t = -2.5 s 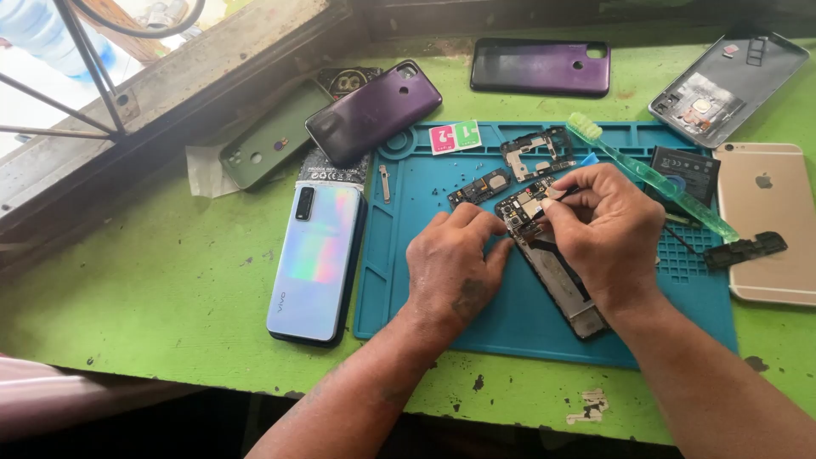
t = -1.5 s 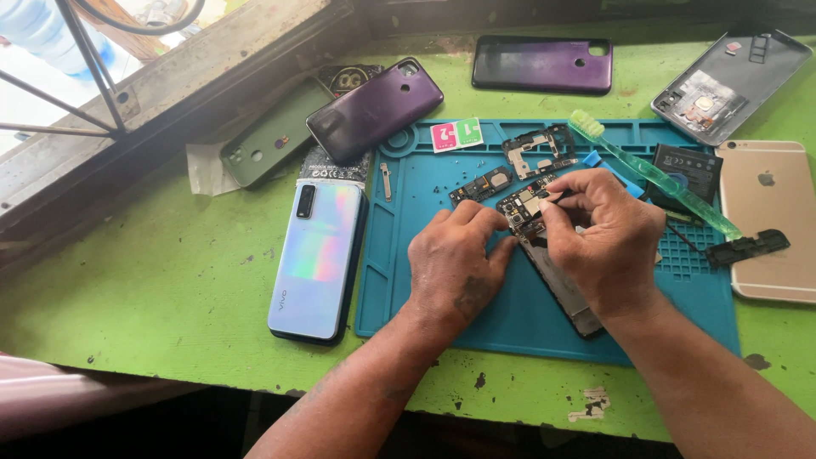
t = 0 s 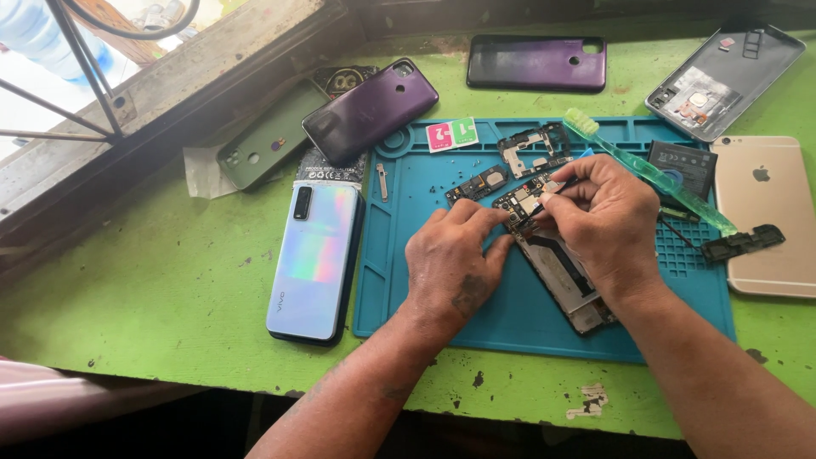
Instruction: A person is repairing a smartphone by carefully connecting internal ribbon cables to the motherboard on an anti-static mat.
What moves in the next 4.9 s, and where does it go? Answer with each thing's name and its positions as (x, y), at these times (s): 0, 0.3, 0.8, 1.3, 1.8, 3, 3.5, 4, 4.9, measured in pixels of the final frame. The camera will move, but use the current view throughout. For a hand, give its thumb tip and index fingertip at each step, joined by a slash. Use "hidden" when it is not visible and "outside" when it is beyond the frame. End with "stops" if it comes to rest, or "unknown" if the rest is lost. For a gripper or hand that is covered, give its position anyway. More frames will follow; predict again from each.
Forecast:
left hand: (507, 236)/(504, 218) (506, 235)/(504, 218) (499, 248)/(501, 230) (500, 252)/(511, 229) (507, 249)/(512, 231) (512, 248)/(509, 234) (516, 251)/(508, 236) stops

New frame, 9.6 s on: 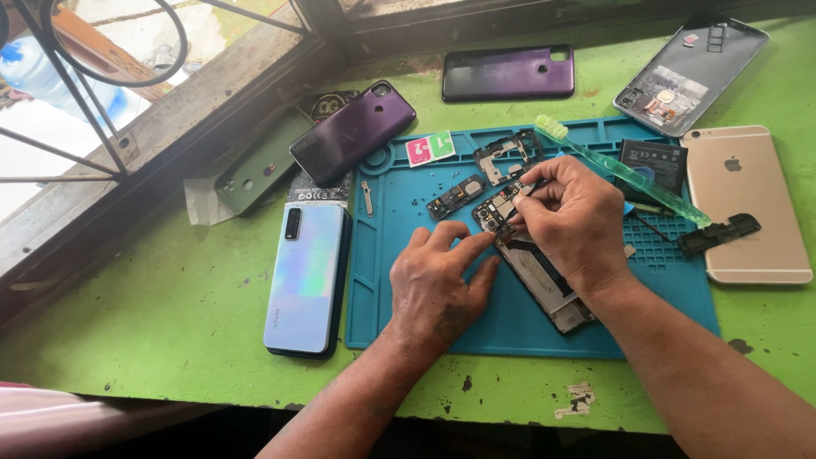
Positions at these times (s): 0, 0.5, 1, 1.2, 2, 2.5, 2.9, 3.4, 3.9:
thin black tweezers: (534, 190) (537, 188) (537, 187) (540, 185) (545, 183) (548, 180) (564, 171) (607, 188) hidden
left hand: (495, 258)/(489, 239) (495, 256)/(492, 239) (497, 256)/(492, 239) (498, 253)/(495, 237) (486, 253)/(491, 234) (493, 254)/(489, 227) (490, 252)/(479, 233) (496, 257)/(487, 236) (546, 246)/(542, 225)
right hand: (525, 199)/(523, 184) (525, 197)/(524, 182) (525, 195)/(526, 180) (527, 192)/(531, 176) (531, 188)/(538, 171) (536, 185)/(542, 166) (566, 167)/(574, 145) (607, 171)/(598, 137) (601, 183)/(588, 171)

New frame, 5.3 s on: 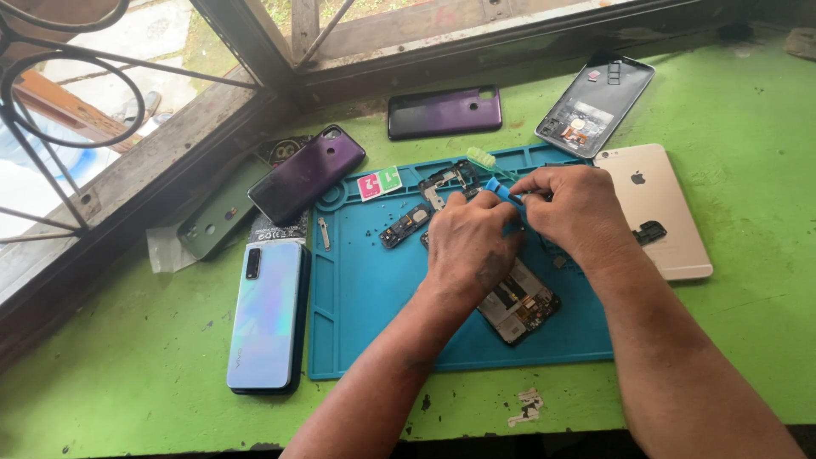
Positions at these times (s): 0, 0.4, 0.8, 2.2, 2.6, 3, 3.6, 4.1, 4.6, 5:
small ribbon cable: hidden hidden hidden (455, 239) (457, 239) (463, 240) (469, 220) (481, 220) (497, 225) (500, 225)
left hand: (517, 224)/(507, 227) (517, 216)/(507, 229) (502, 225)/(498, 225) (446, 244)/(453, 243) (449, 244)/(457, 243) (452, 245)/(460, 247) (454, 247)/(429, 223) (424, 256)/(422, 218) (423, 250)/(435, 214) (462, 236)/(458, 205)
right hand: (533, 192)/(519, 186) (534, 192)/(518, 185) (523, 194)/(515, 189) (461, 232)/(463, 254) (462, 239)/(461, 248) (471, 236)/(465, 249) (473, 215)/(468, 213) (495, 220)/(488, 219) (508, 219)/(498, 227) (502, 222)/(500, 232)

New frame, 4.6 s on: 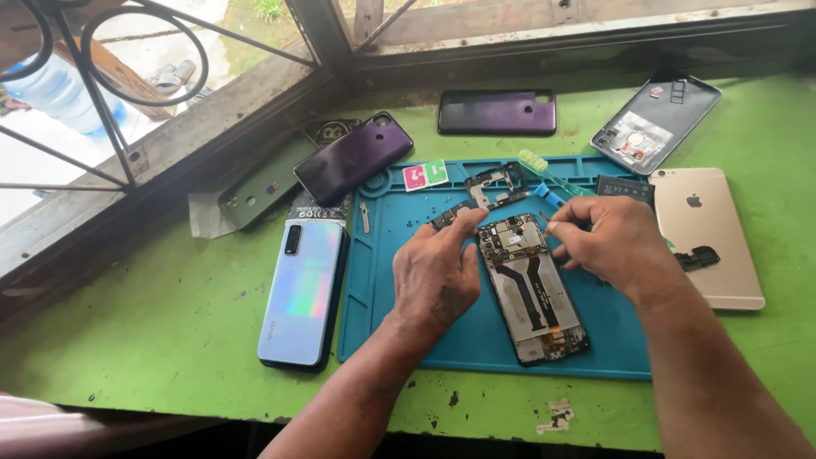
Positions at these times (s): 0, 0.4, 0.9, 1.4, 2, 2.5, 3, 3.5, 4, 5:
small ribbon cable: (546, 231) (548, 231) (549, 233) (532, 220) (516, 225) (515, 225) (515, 224) (511, 230) (513, 231) (525, 245)
left hand: (466, 248)/(485, 212) (508, 238)/(506, 207) (508, 238)/(512, 220) (467, 255)/(471, 246) (514, 231)/(507, 225) (509, 230)/(508, 228) (509, 233)/(510, 226) (497, 232)/(507, 226) (498, 233)/(506, 228) (496, 263)/(506, 245)
right hand: (558, 226)/(545, 233) (552, 229)/(547, 239) (558, 229)/(550, 238) (548, 218)/(538, 218) (533, 222)/(524, 221) (526, 223)/(520, 224) (527, 221)/(520, 222) (521, 229)/(516, 226) (523, 230)/(520, 227) (533, 247)/(533, 247)

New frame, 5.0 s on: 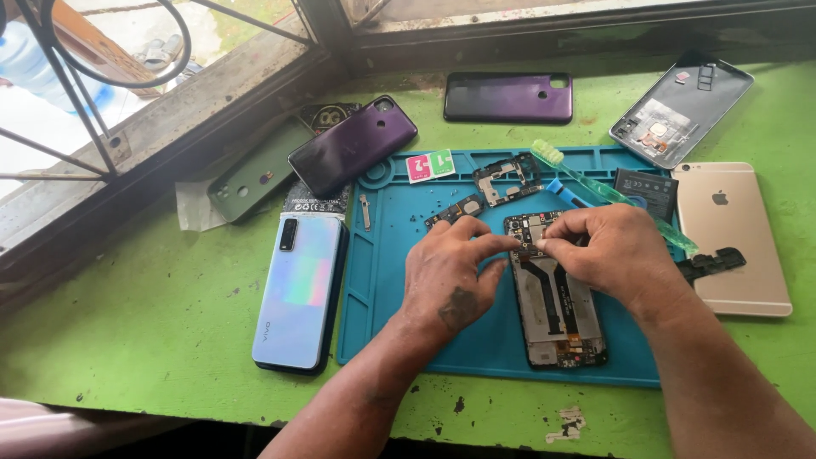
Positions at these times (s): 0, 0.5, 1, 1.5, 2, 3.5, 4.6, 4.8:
left hand: (505, 261)/(515, 242) (488, 247)/(505, 240) (496, 251)/(502, 241) (502, 256)/(509, 240) (504, 257)/(520, 243) (494, 265)/(517, 250) (503, 265)/(521, 252) (503, 267)/(521, 254)
right hand: (545, 244)/(543, 244) (538, 244)/(540, 254) (543, 243)/(544, 260) (539, 242)/(542, 251) (541, 243)/(546, 252) (548, 218)/(543, 214) (550, 216)/(542, 220) (554, 233)/(547, 236)

